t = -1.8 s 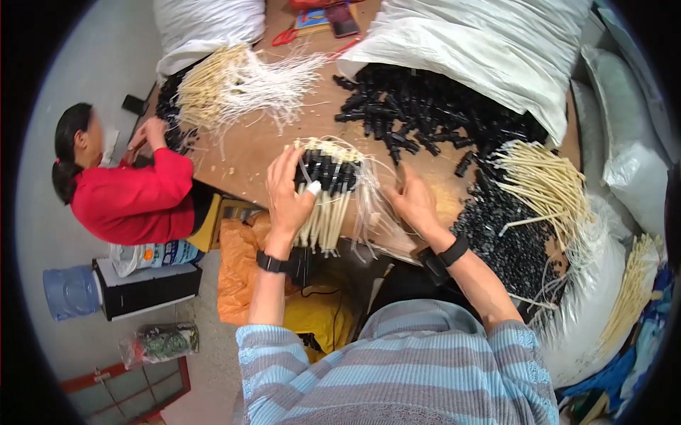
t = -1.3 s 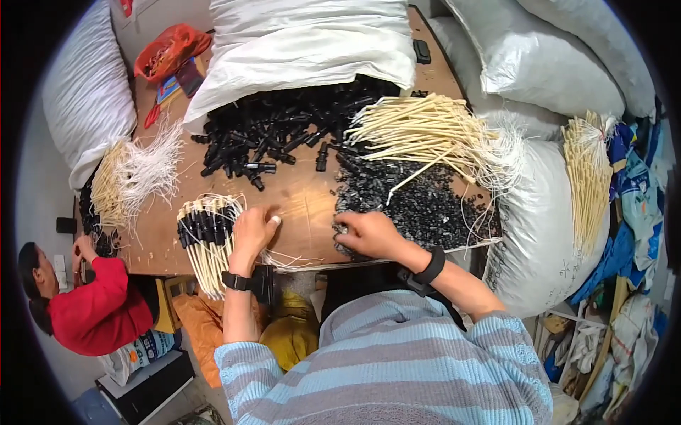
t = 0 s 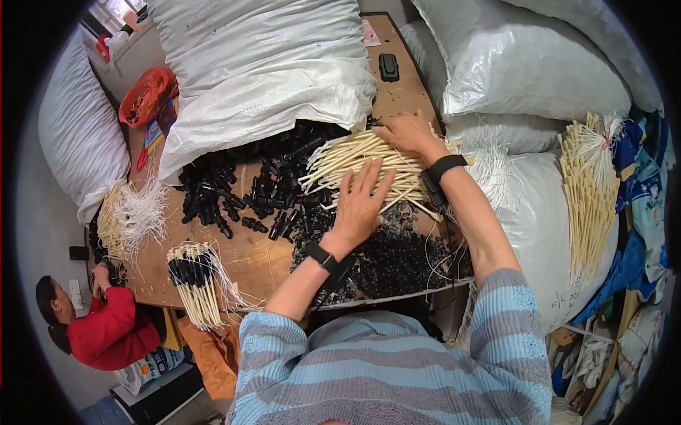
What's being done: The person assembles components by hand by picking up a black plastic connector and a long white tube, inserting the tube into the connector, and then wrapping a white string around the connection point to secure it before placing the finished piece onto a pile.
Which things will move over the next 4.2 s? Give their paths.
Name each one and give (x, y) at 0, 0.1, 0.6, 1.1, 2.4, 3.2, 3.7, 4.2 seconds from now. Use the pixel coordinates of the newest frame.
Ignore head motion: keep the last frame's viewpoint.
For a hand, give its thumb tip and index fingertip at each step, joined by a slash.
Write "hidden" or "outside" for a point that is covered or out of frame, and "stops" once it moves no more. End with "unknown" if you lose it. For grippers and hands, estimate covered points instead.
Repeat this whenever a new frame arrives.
pile of cream tubes with strings: (375, 167) (373, 171) (390, 180) (380, 198) (378, 199) (360, 195) (355, 200) (355, 200)
left hand: (373, 213)/(394, 173) (365, 200)/(385, 154) (353, 211)/(382, 171) (355, 223)/(391, 179) (347, 230)/(362, 208) (299, 235)/(297, 210) (269, 254)/(270, 240) (285, 250)/(284, 237)
right hand: (374, 132)/(382, 128) (374, 135)/(381, 136) (420, 134)/(424, 133) (421, 169)/(427, 177) (448, 197)/(453, 184) (391, 231)/(387, 216) (371, 224)/(367, 217) (364, 264)/(358, 253)

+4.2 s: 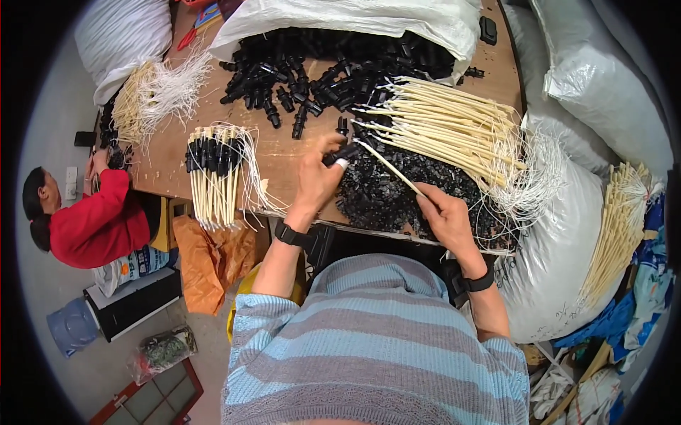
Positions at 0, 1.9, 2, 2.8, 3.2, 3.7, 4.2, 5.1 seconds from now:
cream tube with white string: (392, 170) (356, 201) (356, 201) (357, 198) (355, 208) (362, 209) (374, 200) (374, 200)
black plastic connector: (340, 155) (374, 196) (374, 196) (369, 195) (371, 203) (386, 207) (396, 199) (396, 198)
left hand: (337, 157)/(341, 143) (362, 206)/(377, 186) (364, 206)/(379, 186) (378, 200)/(380, 185) (372, 203)/(375, 198) (317, 170)/(320, 159) (348, 186)/(358, 178) (390, 199)/(404, 181)
right hand: (419, 199)/(415, 185) (393, 197)/(396, 196) (393, 198)/(395, 196) (392, 197)/(394, 193) (385, 202)/(382, 197) (392, 197)/(391, 198) (394, 191)/(394, 195) (401, 198)/(400, 198)

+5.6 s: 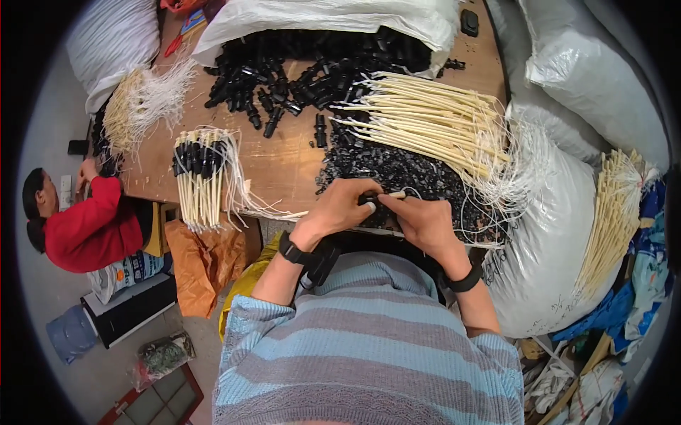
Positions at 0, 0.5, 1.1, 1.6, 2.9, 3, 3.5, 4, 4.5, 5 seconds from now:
cream tube with white string: (346, 206) (265, 188) (233, 177) stops
black plastic connector: (370, 199) (276, 164) (239, 153) stops
cream tube with white string: hidden hidden (419, 156) (394, 171) (389, 195) (388, 194) (393, 197) (373, 189) (335, 172) (357, 175)
black plastic connector: hidden hidden (323, 137) (336, 146) (347, 180) (348, 178) (364, 192) (373, 189) (333, 172) (358, 173)
left hand: (368, 208)/(381, 190) (280, 165)/(277, 152) (321, 141)/(330, 130) (332, 158)/(337, 138) (349, 193)/(380, 163) (352, 190)/(377, 161) (362, 195)/(375, 181) (382, 189)/(401, 163) (347, 182)/(351, 166) (373, 181)/(374, 167)
right hand: (398, 207)/(389, 192) (386, 181)/(390, 175) (434, 164)/(437, 161) (399, 183)/(398, 173) (393, 202)/(391, 192) (392, 202)/(390, 193) (387, 201)/(393, 193) (408, 169)/(401, 155) (498, 152)/(481, 157) (380, 199)/(385, 186)

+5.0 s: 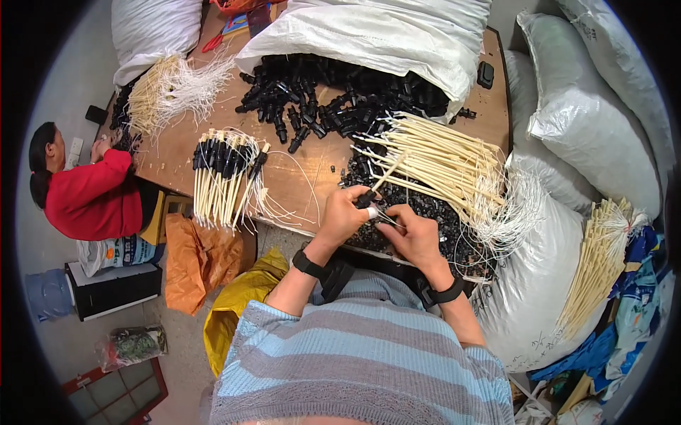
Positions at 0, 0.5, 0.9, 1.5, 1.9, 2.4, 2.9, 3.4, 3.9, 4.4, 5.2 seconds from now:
cream tube with white string: (364, 201) (369, 208) (370, 216) (359, 211) (354, 218) (359, 220) (367, 210) (370, 205) (357, 213) (326, 208) (254, 187)
black plastic connector: (365, 200) (367, 208) (372, 215) (368, 211) (368, 217) (379, 216) (384, 211) (386, 209) (377, 211) (360, 203) (269, 167)
left hand: (378, 208)/(380, 196) (359, 216)/(375, 199) (367, 225)/(377, 201) (367, 211)/(372, 209) (361, 219)/(371, 216) (327, 174)/(329, 165) (376, 202)/(385, 193) (377, 208)/(380, 200) (370, 217)/(383, 201) (348, 206)/(356, 194) (351, 166)/(350, 157)
right hand: (382, 225)/(388, 214) (389, 214)/(388, 209) (386, 222)/(384, 211) (382, 216)/(382, 206) (376, 223)/(371, 218) (387, 209)/(387, 209) (391, 204)/(389, 206) (387, 208)/(389, 204) (393, 217)/(389, 204) (369, 207)/(379, 206) (434, 195)/(436, 192)

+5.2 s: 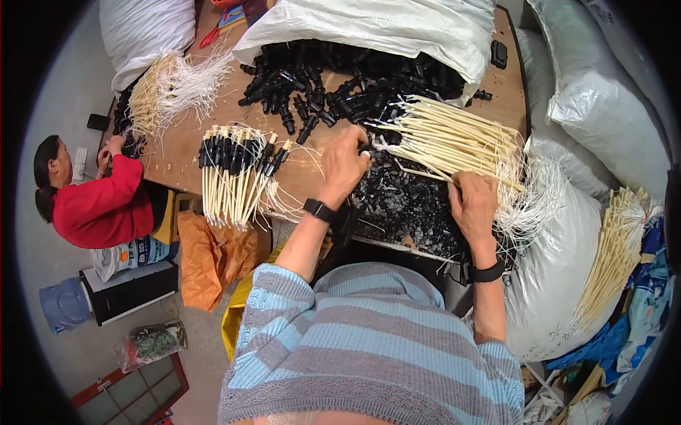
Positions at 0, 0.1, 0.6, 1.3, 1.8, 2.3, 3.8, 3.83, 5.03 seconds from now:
cream tube with white string: (447, 178) (431, 174) (416, 192) (340, 180) (357, 196) (363, 200) (369, 214) (369, 215) (369, 207)
black plastic connector: (362, 143) (356, 148) (353, 166) (347, 169) (375, 191) (381, 197) (395, 213) stops
left hand: (364, 153)/(363, 144) (358, 156)/(361, 142) (345, 172)/(362, 158) (358, 185)/(361, 175) (365, 200)/(378, 183) (369, 206)/(384, 189) (313, 183)/(314, 176) (322, 179)/(324, 171) (398, 206)/(414, 200)
right hand: (453, 182)/(455, 179) (446, 187)/(446, 181) (431, 204)/(431, 195) (440, 212)/(445, 212) (410, 202)/(409, 202) (407, 209)/(405, 207) (404, 204)/(403, 207) (403, 204)/(402, 208) (402, 204)/(397, 206)

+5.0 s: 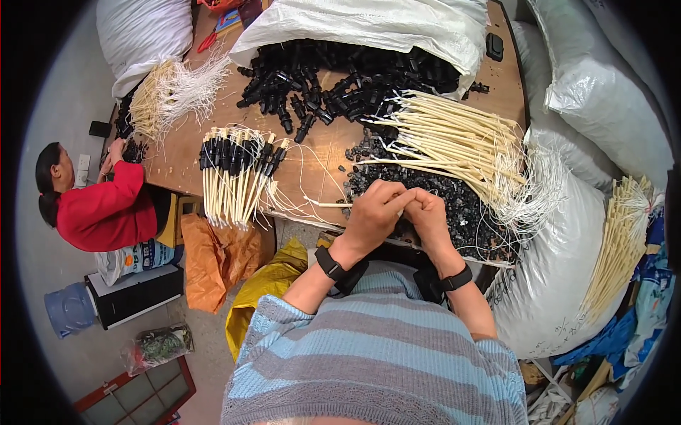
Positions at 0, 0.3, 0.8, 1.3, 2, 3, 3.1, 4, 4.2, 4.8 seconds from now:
cream tube with white string: (367, 205) (374, 203) (358, 200) (372, 200) (326, 191) (257, 186) stops
black plastic connector: (396, 207) (391, 203) (370, 194) (391, 199) (351, 181) (268, 162) stops
cream tube with white string: hidden hidden hidden hidden hidden (416, 164) (419, 164) (411, 197) (410, 202) (358, 175)
black plastic connector: hidden hidden hidden hidden hidden (304, 121) (305, 121) (361, 168) (370, 180) (343, 182)
left hand: (395, 203)/(412, 196) (376, 196)/(388, 187) (374, 195)/(375, 191) (377, 208)/(391, 189) (344, 184)/(353, 165) (304, 140)/(313, 126) (308, 139)/(315, 128) (354, 171)/(364, 152) (359, 178)/(375, 166) (359, 187)/(361, 168)
right hand: (400, 200)/(395, 202) (401, 197)/(401, 199) (392, 208)/(397, 206) (405, 205)/(400, 197) (439, 205)/(446, 183) (429, 170)/(431, 162) (434, 169)/(436, 164) (412, 203)/(409, 192) (414, 209)/(408, 195) (459, 186)/(458, 201)

